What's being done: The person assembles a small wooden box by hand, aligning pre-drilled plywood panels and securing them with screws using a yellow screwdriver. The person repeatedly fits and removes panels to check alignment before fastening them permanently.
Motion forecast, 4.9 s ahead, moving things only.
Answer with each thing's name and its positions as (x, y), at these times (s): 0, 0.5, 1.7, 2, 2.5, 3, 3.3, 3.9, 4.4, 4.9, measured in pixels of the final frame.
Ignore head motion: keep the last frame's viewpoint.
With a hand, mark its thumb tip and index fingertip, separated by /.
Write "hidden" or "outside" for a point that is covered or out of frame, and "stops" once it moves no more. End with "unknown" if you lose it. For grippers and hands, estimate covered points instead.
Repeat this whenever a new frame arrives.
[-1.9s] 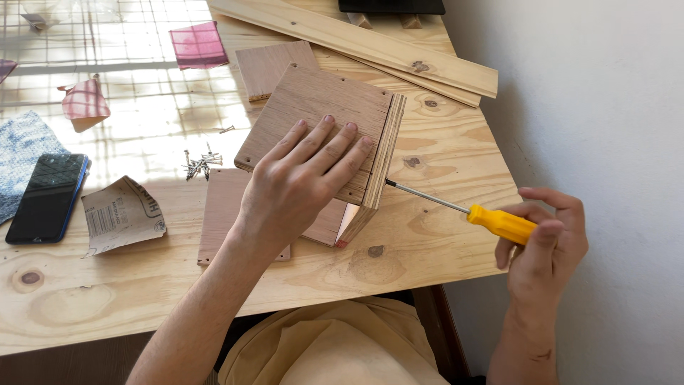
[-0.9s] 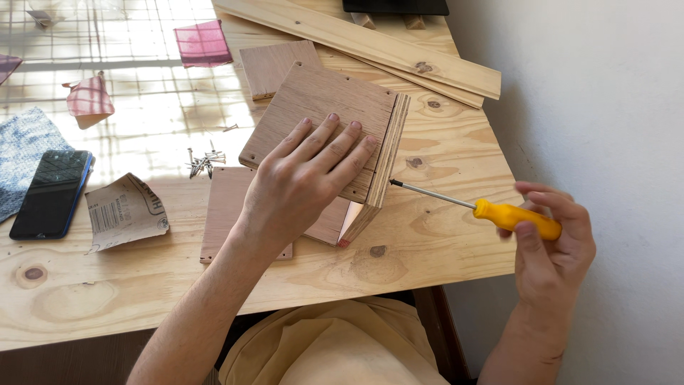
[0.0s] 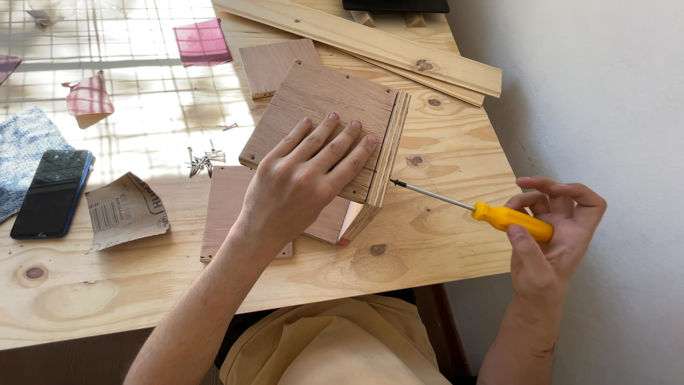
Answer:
yellow screwdriver: (482, 211) (488, 212) (487, 210) (491, 209) (486, 213) (490, 214) (487, 211) (456, 182) (446, 195) (448, 205)
left hand: (344, 150)/(370, 139) (337, 150)/(369, 139) (338, 152)/(369, 141) (337, 150)/(370, 139) (339, 150)/(371, 140) (339, 151)/(390, 148) (344, 161)/(387, 150) (345, 162)/(390, 147) (355, 168)/(392, 149) (362, 167)/(399, 152)
right hand: (513, 225)/(557, 198) (562, 221)/(524, 202) (525, 222)/(541, 203) (505, 235)/(554, 203) (534, 212)/(537, 207) (546, 219)/(520, 208) (529, 207)/(520, 201) (462, 193)/(464, 176) (429, 173)/(398, 182) (407, 191)/(407, 200)

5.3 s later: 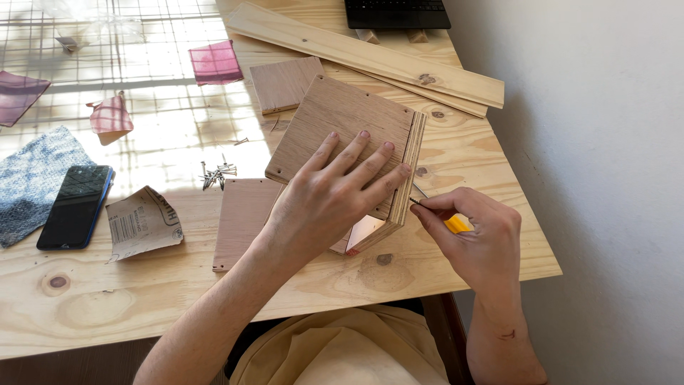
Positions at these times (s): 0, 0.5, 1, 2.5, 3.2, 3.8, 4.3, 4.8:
yellow screwdriver: (452, 222) (455, 219) (445, 212) (483, 160) (484, 151) (488, 148) (495, 142) (493, 141)
plywood panel with corner holes: (341, 144) (324, 143) stops
black screw: (414, 201) (418, 193) (459, 176) (441, 159) stops
left hand: (375, 179)/(408, 165) (355, 174)/(389, 160) (355, 172)/(392, 160) (352, 168)/(391, 161) (346, 165)/(390, 162) (343, 166)/(388, 160) (331, 175)/(390, 158) (327, 169)/(389, 158)
right hand: (417, 204)/(423, 208) (421, 198)/(421, 202) (463, 181)/(462, 182) (519, 147)/(495, 162) (532, 142)/(517, 140) (507, 156)/(530, 136) (524, 130)/(519, 131) (535, 151)/(535, 124)

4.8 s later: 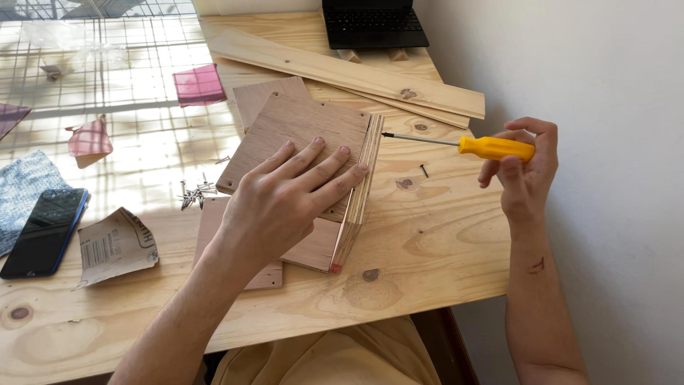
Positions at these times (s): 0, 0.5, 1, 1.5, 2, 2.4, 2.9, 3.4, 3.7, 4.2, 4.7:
yellow screwdriver: (467, 144) (469, 146) (465, 154) (465, 150) (467, 146) (464, 150) (447, 208) (433, 216) stops
left hand: (301, 181)/(362, 167) (303, 180)/(362, 171) (303, 183)/(361, 172) (302, 181)/(362, 171) (298, 184)/(359, 171) (324, 176)/(360, 170) (329, 177)/(362, 170) (327, 173)/(363, 168) (329, 175)/(362, 169) stops
right hand: (512, 154)/(511, 128) (484, 161)/(520, 139) (506, 151)/(515, 140) (515, 142)/(494, 136) (491, 156)/(514, 129) (497, 146)/(488, 146) (464, 219)/(468, 210) (411, 111)/(398, 130) (385, 141)/(384, 154) (390, 136)/(391, 146) (397, 137)/(397, 138)

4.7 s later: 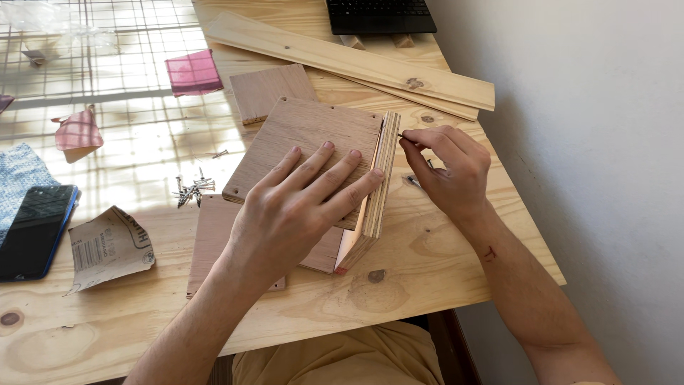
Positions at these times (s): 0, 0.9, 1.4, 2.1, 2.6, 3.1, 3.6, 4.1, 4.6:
plywood panel with corner holes: (305, 160) (299, 165) (300, 167) (300, 166) (299, 165) (241, 130) (288, 120) (283, 126) (281, 152)
L-shaped joined plywood panels: (358, 228) (358, 228) (358, 228) (358, 228) (358, 228) (358, 228) (343, 222) (361, 222) (358, 212)
pinkish plywood panel with corner holes: (215, 237) (215, 237) (215, 237) (215, 237) (215, 237) (215, 237) (215, 237) (215, 237) (234, 251)
black screw: (402, 135) (400, 138) (401, 136) (403, 135) (424, 168) (427, 176) stops
left hand: (341, 179)/(376, 173) (334, 178)/(374, 170) (339, 178)/(374, 170) (335, 177)/(374, 168) (334, 178)/(373, 169) (264, 144)/(296, 119) (299, 128)/(327, 121) (285, 155)/(300, 120) (265, 317)/(277, 202)
right hand: (406, 134)/(407, 136) (404, 133)/(410, 135) (409, 130)/(405, 139) (410, 133)/(414, 136) (429, 170)/(434, 173) (398, 166)/(405, 135) (352, 261)/(373, 179) (403, 250)/(422, 186) (406, 220)/(407, 159)

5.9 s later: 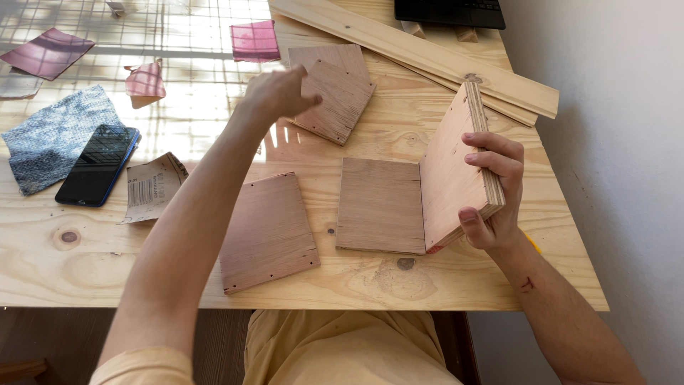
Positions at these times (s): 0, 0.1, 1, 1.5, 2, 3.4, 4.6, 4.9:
L-shaped joined plywood panels: (427, 196) (430, 196) (436, 188) (430, 193) (411, 205) (403, 197) (416, 216) (416, 216)
plywood panel with cracked edge: (329, 59) (329, 59) (342, 68) (346, 62) (405, 131) (376, 93) hidden (426, 112)
left hand: (325, 100)/(304, 76) (325, 72)/(289, 56) (335, 102)/(329, 45) (319, 67)/(328, 41) (382, 131)/(366, 115) (338, 143)/(354, 124) (333, 155)/(347, 101) (349, 149)/(346, 100)
right hand: (464, 207)/(473, 162) (464, 209)/(473, 165) (461, 213)/(467, 170) (497, 201)/(480, 131) (462, 223)/(455, 134) (467, 198)/(461, 123) (477, 150)/(503, 104) (479, 158)/(473, 154)

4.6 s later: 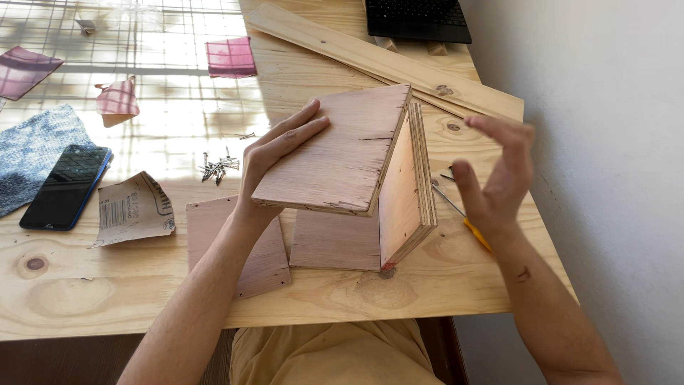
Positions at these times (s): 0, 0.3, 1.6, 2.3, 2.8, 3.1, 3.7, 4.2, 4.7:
plywood panel with cracked edge: (335, 150) (344, 161) (346, 166) (341, 166) (343, 165) (342, 165) (346, 162) stops
black screw: (451, 168) (451, 168) (451, 168) (448, 177) (465, 112) (432, 115) (429, 121) (428, 121) (426, 114)
black screw: (447, 178) (447, 178) (435, 198) (444, 200) stops
left hand: (313, 173)/(326, 119) (329, 165)/(325, 117) (309, 174)/(311, 132) (305, 171)/(309, 129) (307, 171)/(309, 126) (306, 172)/(308, 126) (309, 172)/(309, 124) stops
right hand: (452, 163)/(473, 119) (455, 168)/(450, 163) (438, 197)/(447, 178) (448, 178)/(449, 178) (465, 117)/(456, 95) (445, 113)/(447, 109) (443, 114)/(446, 114) (439, 124)/(445, 125) (432, 116)/(439, 117)

